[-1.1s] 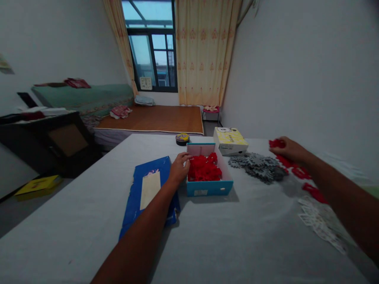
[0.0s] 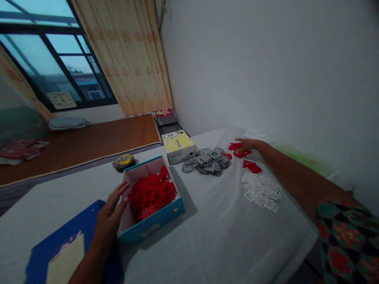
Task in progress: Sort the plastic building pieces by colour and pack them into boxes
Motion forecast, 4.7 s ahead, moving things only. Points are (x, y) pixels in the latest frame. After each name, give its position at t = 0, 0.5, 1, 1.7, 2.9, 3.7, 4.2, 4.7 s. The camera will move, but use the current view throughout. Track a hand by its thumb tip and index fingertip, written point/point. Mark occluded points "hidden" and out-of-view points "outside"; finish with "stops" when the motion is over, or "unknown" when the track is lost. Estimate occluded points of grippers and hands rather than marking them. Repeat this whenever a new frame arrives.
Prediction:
blue shoebox lid: (66, 251) (66, 251) (66, 251) (66, 251) (66, 251) (66, 251) (66, 251) outside
bunch of red plastic pieces: (239, 150) (236, 149) (237, 152) (135, 194) hidden hidden hidden hidden
bunch of red plastic pieces: (252, 166) (252, 166) (252, 166) (252, 166) (234, 157) (169, 172) hidden hidden
left hand: (128, 198)/(130, 186) (126, 199)/(130, 187) (126, 199)/(131, 188) (126, 200)/(131, 187) (124, 199)/(126, 186) (122, 199)/(126, 185) (26, 258)/(42, 235) outside/(10, 281)
right hand: (237, 151)/(236, 140) (234, 155)/(230, 145) (237, 157)/(233, 150) (157, 173)/(156, 164) (232, 160)/(228, 152) (173, 176)/(167, 165) (127, 234)/(118, 230) outside/(57, 276)

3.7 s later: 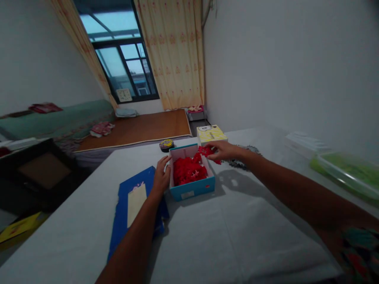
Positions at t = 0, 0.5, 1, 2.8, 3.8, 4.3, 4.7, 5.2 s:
blue shoebox lid: (136, 207) (136, 207) (123, 213) (233, 126) (268, 128) (271, 131) stops
teal shoebox: (191, 174) (191, 174) (191, 174) (234, 150) (269, 139) (268, 143) stops
yellow patterned shoebox lid: (211, 133) (211, 133) (211, 133) (211, 133) (211, 133) (211, 133) (208, 133) (191, 146)
white cardboard shoebox: (212, 142) (212, 142) (212, 142) (212, 142) (212, 142) (212, 142) (208, 144) (189, 158)
left hand: (170, 166)/(173, 157) (124, 183)/(128, 174) (112, 204)/(116, 193) (190, 157)/(191, 153) (193, 176)/(193, 173) (197, 173)/(197, 170) (185, 170)/(187, 167) (167, 166)/(169, 163)
right hand: (209, 158)/(204, 149) (179, 184)/(172, 181) (135, 238)/(140, 196) (259, 130)/(249, 122) (283, 128)/(278, 128) (221, 147)/(214, 134) (220, 147)/(209, 138) (206, 157)/(197, 146)

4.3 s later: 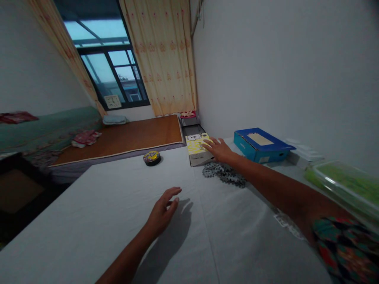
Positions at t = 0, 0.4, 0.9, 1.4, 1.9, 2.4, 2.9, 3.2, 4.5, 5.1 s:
yellow patterned shoebox lid: (198, 144) (196, 145) (174, 163) (168, 182) (172, 189) (177, 182) (177, 184) (174, 184) (119, 198) (106, 209)
white cardboard shoebox: (201, 157) (194, 159) (166, 186) (158, 217) (167, 221) (172, 213) (175, 214) (175, 214) (174, 195) (175, 195)
left hand: (180, 199)/(182, 192) (167, 195)/(171, 189) (144, 191)/(149, 185) (142, 189)/(153, 181) (144, 190)/(155, 191) (143, 190)/(153, 185) (151, 193)/(157, 188) (176, 219)/(176, 196) (85, 204)/(77, 202) (115, 187)/(116, 174)
right hand: (211, 160)/(202, 146) (209, 160)/(198, 150) (191, 177)/(181, 164) (189, 213)/(177, 197) (195, 202)/(197, 180) (197, 199)/(195, 180) (197, 205)/(197, 190) (198, 203)/(197, 190) (199, 197)/(194, 190) (236, 183)/(232, 157)

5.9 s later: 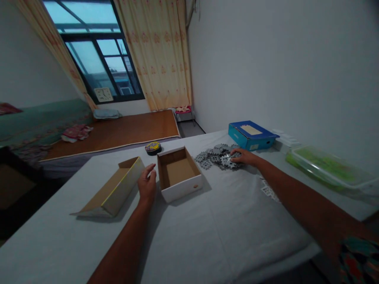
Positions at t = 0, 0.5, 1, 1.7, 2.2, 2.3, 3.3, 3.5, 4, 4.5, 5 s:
bunch of grey plastic gears: (231, 159) (202, 150) (179, 176) (179, 176) (179, 176) (179, 176) hidden hidden hidden hidden hidden
bunch of grey plastic gears: hidden hidden hidden (213, 158) (215, 144) (213, 139) (176, 173) (176, 173) (176, 173) (176, 173) hidden
bunch of grey plastic gears: hidden hidden hidden hidden hidden hidden (221, 147) (219, 150) (216, 157) (212, 142) (175, 170)
left hand: (155, 171)/(156, 166) (158, 174)/(162, 167) (158, 174)/(161, 167) (157, 175)/(162, 168) (161, 174)/(166, 167) stops
right hand: (231, 160)/(232, 156) (199, 150)/(199, 144) (194, 153)/(192, 144) (216, 163)/(206, 156) (217, 150)/(210, 140) (212, 147)/(208, 136) (219, 153)/(226, 142) (219, 158)/(220, 147) (220, 159)/(218, 153) (210, 142)/(209, 138) (201, 150)/(199, 146)

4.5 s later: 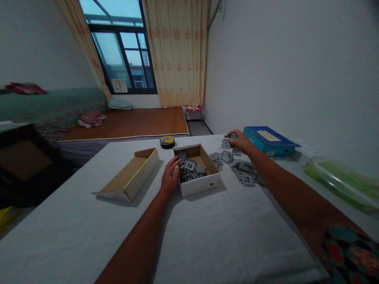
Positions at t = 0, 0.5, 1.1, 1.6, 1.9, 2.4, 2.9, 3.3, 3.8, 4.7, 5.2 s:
bunch of grey plastic gears: (229, 142) (191, 164) hidden hidden hidden hidden hidden hidden hidden hidden hidden
bunch of grey plastic gears: (247, 174) (247, 174) (236, 171) (240, 172) (244, 171) (194, 165) (193, 166) hidden hidden hidden hidden
bunch of grey plastic gears: hidden hidden hidden hidden hidden (231, 152) (231, 152) (224, 156) (217, 164) (227, 169) (226, 171)
right hand: (227, 141)/(226, 138) (220, 148)/(216, 145) (239, 180)/(230, 161) (241, 180)/(230, 166) (243, 172)/(237, 166) (196, 156)/(194, 144) unknown

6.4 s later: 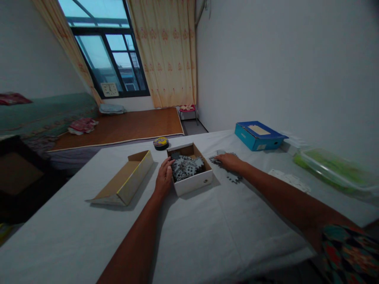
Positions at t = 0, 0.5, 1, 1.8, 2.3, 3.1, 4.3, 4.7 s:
bunch of grey plastic gears: hidden (204, 144) (189, 165) hidden hidden hidden hidden hidden
bunch of grey plastic gears: hidden (216, 160) (216, 158) (216, 156) (219, 160) (216, 165) (193, 153) hidden

